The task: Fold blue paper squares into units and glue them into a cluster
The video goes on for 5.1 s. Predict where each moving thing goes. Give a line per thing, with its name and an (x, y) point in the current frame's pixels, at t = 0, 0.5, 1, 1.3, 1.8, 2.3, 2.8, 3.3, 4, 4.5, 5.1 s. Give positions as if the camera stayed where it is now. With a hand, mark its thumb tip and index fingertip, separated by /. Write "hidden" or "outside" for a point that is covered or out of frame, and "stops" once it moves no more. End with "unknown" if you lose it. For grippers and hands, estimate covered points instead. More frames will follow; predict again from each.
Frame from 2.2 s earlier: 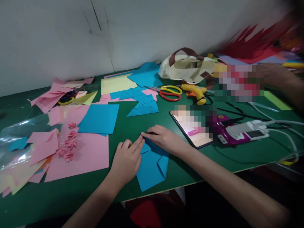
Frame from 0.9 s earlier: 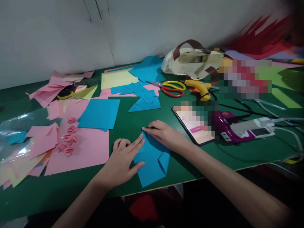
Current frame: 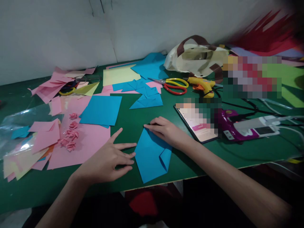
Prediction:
blue folded paper square: (152, 156) (151, 155) (149, 145) (148, 143) (147, 139) (146, 137) (148, 135) stops
left hand: (133, 166)/(138, 168) (132, 151)/(145, 150) (135, 150)/(141, 145) (137, 150)/(142, 145) (142, 161)/(144, 155) (141, 158)/(147, 151) (161, 180)/(150, 156) (154, 179)/(152, 157) (150, 175)/(152, 156) (149, 174)/(152, 156) (147, 173)/(154, 154)
right hand: (151, 130)/(143, 127) (154, 130)/(147, 125) (165, 182)/(161, 156) (162, 175)/(155, 156) (157, 161)/(158, 157) (151, 141)/(154, 143) (151, 137)/(155, 141) (150, 140)/(158, 144) (149, 137)/(157, 141) (149, 137)/(158, 142) (149, 140)/(156, 141)

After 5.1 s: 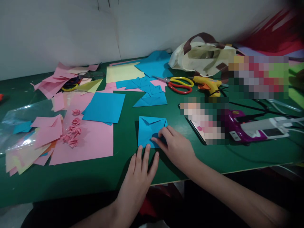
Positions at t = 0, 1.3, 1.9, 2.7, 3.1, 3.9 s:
blue folded paper square: (151, 132) (155, 147) (152, 150) (150, 153) (150, 153) (150, 156)
left hand: (150, 172)/(158, 153) (153, 163)/(146, 159) (141, 154)/(145, 138) (143, 152)/(146, 137) (142, 152)/(148, 137) (145, 153)/(149, 132)
right hand: (153, 138)/(160, 140) (156, 146)/(151, 131) (153, 151)/(148, 130) (155, 143)/(147, 137) (153, 145)/(145, 139) (152, 154)/(144, 139)

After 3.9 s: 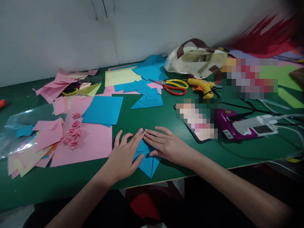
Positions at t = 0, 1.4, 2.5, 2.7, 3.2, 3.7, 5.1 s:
left hand: (143, 153)/(146, 132) (146, 157)/(147, 134) (143, 160)/(141, 147) (143, 162)/(141, 150) (143, 161)/(142, 151) (143, 161)/(142, 151) (148, 163)/(148, 138)
right hand: (149, 154)/(141, 140) (174, 148)/(167, 142) (158, 137)/(147, 133) (157, 143)/(147, 139) (158, 146)/(146, 143) (158, 147)/(147, 144) (163, 145)/(151, 137)

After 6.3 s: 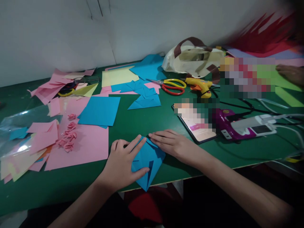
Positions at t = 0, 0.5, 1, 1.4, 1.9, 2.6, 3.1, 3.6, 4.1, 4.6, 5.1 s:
blue folded paper square: (146, 161) (147, 161) (148, 161) (148, 161) (148, 161) (146, 161) (146, 161) (153, 154) (144, 137) (142, 137) (141, 135)
left hand: (147, 168)/(146, 140) (147, 169)/(146, 140) (149, 169)/(146, 139) (148, 169)/(147, 140) (149, 170)/(147, 139) (149, 166)/(142, 141) (153, 174)/(140, 140) (149, 170)/(144, 143) (140, 158)/(134, 140) (131, 153)/(136, 146) (131, 164)/(142, 158)
right hand: (159, 149)/(150, 142) (161, 149)/(150, 143) (163, 149)/(149, 143) (163, 148)/(148, 140) (170, 146)/(154, 143) (151, 144)/(145, 144) (148, 162)/(141, 145) (153, 141)/(155, 135) (150, 153)/(149, 147) (159, 154)/(156, 151) (156, 144)/(158, 148)

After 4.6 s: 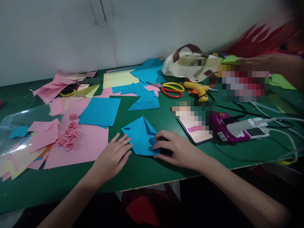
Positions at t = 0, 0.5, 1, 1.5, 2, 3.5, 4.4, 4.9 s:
blue folded paper square: (142, 137) (141, 136) (139, 135) (138, 134) (139, 134) (142, 130) (144, 130) (141, 134)
left hand: (130, 152)/(135, 146) (130, 164)/(141, 158) (138, 159)/(141, 154) (141, 162)/(148, 152) (142, 169)/(145, 157) (139, 164)/(145, 151) (138, 164)/(145, 150) (136, 164)/(146, 154)
right hand: (157, 154)/(154, 151) (155, 145)/(157, 148) (156, 142)/(158, 145) (154, 139)/(159, 142) (153, 139)/(158, 142) (157, 138)/(158, 140) (159, 150)/(152, 142) (150, 140)/(147, 135)

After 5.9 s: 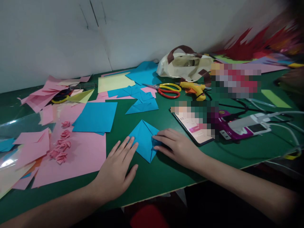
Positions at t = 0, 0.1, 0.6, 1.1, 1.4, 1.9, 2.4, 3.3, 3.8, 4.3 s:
blue folded paper square: (144, 140) (145, 140) (145, 142) (143, 146) (143, 147) (143, 147) (143, 143) (141, 138) (141, 141) (142, 142)
left hand: (134, 163)/(140, 144) (135, 163)/(142, 144) (134, 160)/(137, 141) (132, 154)/(134, 150) (128, 150)/(132, 148) (132, 165)/(140, 158) (136, 159)/(139, 150) (126, 147)/(128, 149) (126, 154)/(133, 148) (133, 165)/(136, 150)
right hand: (156, 147)/(151, 139) (157, 151)/(151, 139) (159, 152)/(151, 136) (159, 153)/(151, 142) (160, 147)/(153, 141) (158, 159)/(154, 146) (158, 148)/(153, 143) (157, 140)/(155, 143) (155, 153)/(147, 144) (152, 180)/(139, 152)

